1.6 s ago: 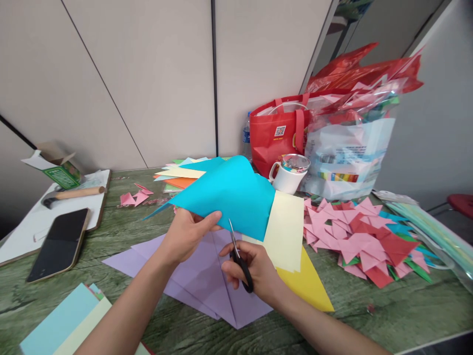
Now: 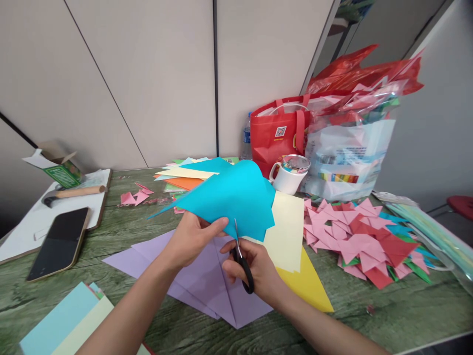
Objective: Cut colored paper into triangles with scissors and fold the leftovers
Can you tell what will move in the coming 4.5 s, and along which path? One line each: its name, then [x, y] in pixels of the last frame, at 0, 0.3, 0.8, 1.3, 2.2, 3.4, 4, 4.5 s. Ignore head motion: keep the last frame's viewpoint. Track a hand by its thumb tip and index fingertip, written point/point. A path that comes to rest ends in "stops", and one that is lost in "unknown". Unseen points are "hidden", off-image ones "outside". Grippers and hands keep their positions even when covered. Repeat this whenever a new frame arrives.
turquoise paper sheet: [232, 196] [232, 197] [233, 195] [223, 188] [226, 193] stops
left hand: [232, 218]/[227, 211] [233, 219]/[221, 227] [232, 216]/[227, 216] [226, 210]/[223, 201] [228, 215]/[223, 194] [228, 216]/[227, 203] [229, 216]/[224, 193] [226, 213]/[220, 187]

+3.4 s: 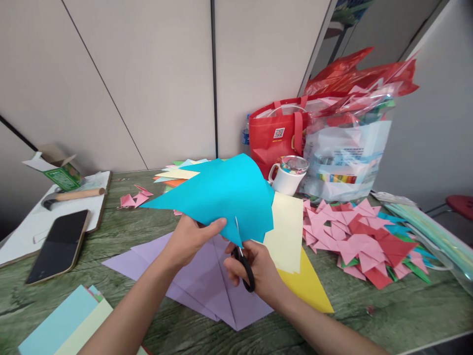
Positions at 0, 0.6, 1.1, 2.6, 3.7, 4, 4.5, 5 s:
black-handled scissors: [241, 253] [241, 253] [241, 255] [241, 261] [249, 259] [249, 258] [248, 257] [250, 263]
left hand: [227, 217]/[226, 204] [228, 217]/[223, 195] [225, 214]/[219, 188] [227, 221]/[224, 195] [233, 226]/[233, 215] [232, 225]/[232, 218] [232, 226]/[230, 220] [222, 210]/[217, 191]
right hand: [221, 260]/[228, 256] [222, 258]/[227, 257] [220, 260]/[228, 260] [224, 278]/[221, 252] [224, 262]/[233, 254] [224, 260]/[234, 255] stops

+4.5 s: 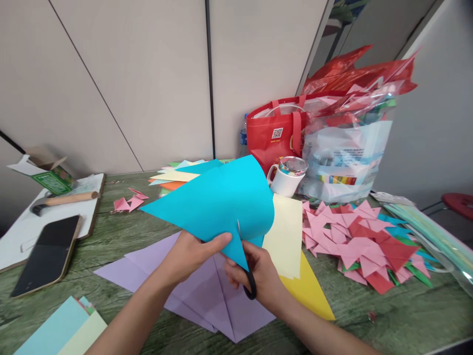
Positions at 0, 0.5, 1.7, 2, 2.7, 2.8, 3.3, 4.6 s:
turquoise paper sheet: [222, 202] [216, 193] [201, 192] [201, 192] [202, 192] [202, 192] [200, 193] [207, 199]
black-handled scissors: [247, 266] [249, 273] [251, 282] [251, 282] [252, 282] [252, 282] [252, 284] [251, 266]
left hand: [230, 234]/[228, 227] [219, 218]/[214, 197] [221, 226]/[206, 192] [221, 227]/[205, 191] [221, 227]/[205, 193] [221, 227]/[206, 193] [221, 229]/[209, 195] [220, 226]/[201, 195]
right hand: [221, 270]/[231, 265] [222, 267]/[232, 267] [218, 277]/[225, 258] [218, 275]/[226, 258] [223, 264]/[232, 264] [225, 263]/[232, 265] [228, 258]/[236, 268] [223, 267]/[223, 235]

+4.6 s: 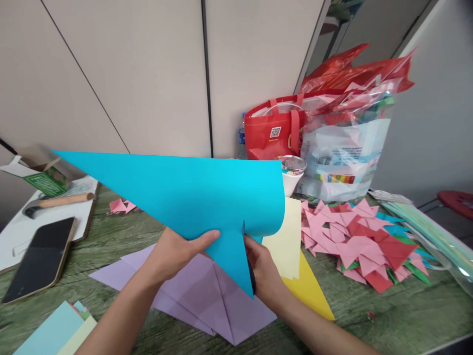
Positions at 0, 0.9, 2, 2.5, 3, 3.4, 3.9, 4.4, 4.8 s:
turquoise paper sheet: [205, 199] [204, 199] [205, 200] [209, 203] [210, 204] [210, 204] [212, 203] [212, 210] [215, 211]
black-handled scissors: [250, 268] [251, 266] [243, 226] [246, 226] [248, 225] [247, 222] [246, 223] [248, 224] [251, 223]
left hand: [217, 228]/[199, 195] [218, 229]/[205, 198] [219, 228]/[204, 198] [222, 231]/[208, 199] [224, 232]/[210, 202] [224, 232]/[210, 201] [222, 229]/[212, 196] [214, 225]/[208, 195] [217, 225]/[211, 200]
right hand: [221, 269]/[221, 237] [224, 262]/[222, 246] [226, 257]/[227, 258] [224, 259]/[225, 247] [225, 258]/[224, 243] [226, 256]/[224, 247] [230, 248]/[232, 258] [224, 258]/[231, 245] [223, 259]/[234, 240]

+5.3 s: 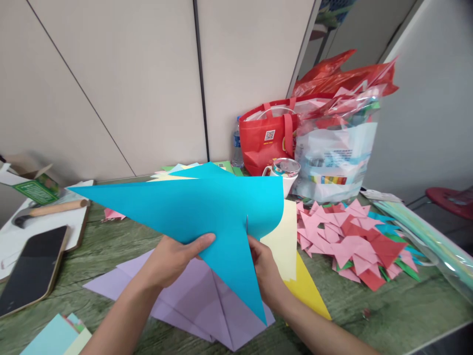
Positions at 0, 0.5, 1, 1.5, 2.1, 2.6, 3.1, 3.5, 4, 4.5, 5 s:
left hand: [213, 231]/[207, 205] [213, 231]/[207, 204] [214, 230]/[208, 205] [214, 230]/[210, 205] [203, 222]/[197, 195] [206, 228]/[195, 195] [206, 227]/[195, 197] [207, 227]/[198, 196] [208, 229]/[198, 199] [209, 229]/[203, 204] [209, 231]/[200, 200]
right hand: [221, 263]/[230, 247] [220, 265]/[224, 244] [223, 259]/[228, 252] [228, 252]/[231, 259] [226, 256]/[228, 254] [227, 252]/[226, 242] [227, 254]/[223, 240] [226, 251]/[224, 236] [227, 252]/[227, 237] [228, 251]/[228, 239] [225, 255]/[231, 243]

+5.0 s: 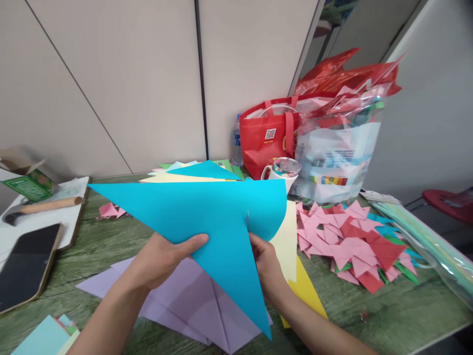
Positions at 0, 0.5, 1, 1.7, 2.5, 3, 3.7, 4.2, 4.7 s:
turquoise paper sheet: [215, 223] [216, 223] [217, 226] [219, 228] [229, 240] [224, 229] [225, 236] stops
black-handled scissors: [248, 218] [247, 218] [247, 219] [252, 216] [255, 215] [256, 214] [258, 216] [257, 213] [256, 213]
left hand: [207, 232]/[198, 199] [207, 231]/[196, 196] [209, 234]/[200, 201] [212, 236]/[200, 203] [207, 249]/[209, 219] [200, 234]/[207, 226] [201, 238]/[207, 218] [203, 237]/[208, 216] [202, 236]/[203, 212]
right hand: [223, 257]/[230, 244] [225, 255]/[230, 247] [227, 252]/[228, 240] [230, 249]/[230, 237] [257, 254]/[249, 256] [232, 253]/[237, 244] [234, 245]/[238, 233] [236, 245]/[240, 240] [238, 246]/[239, 243]

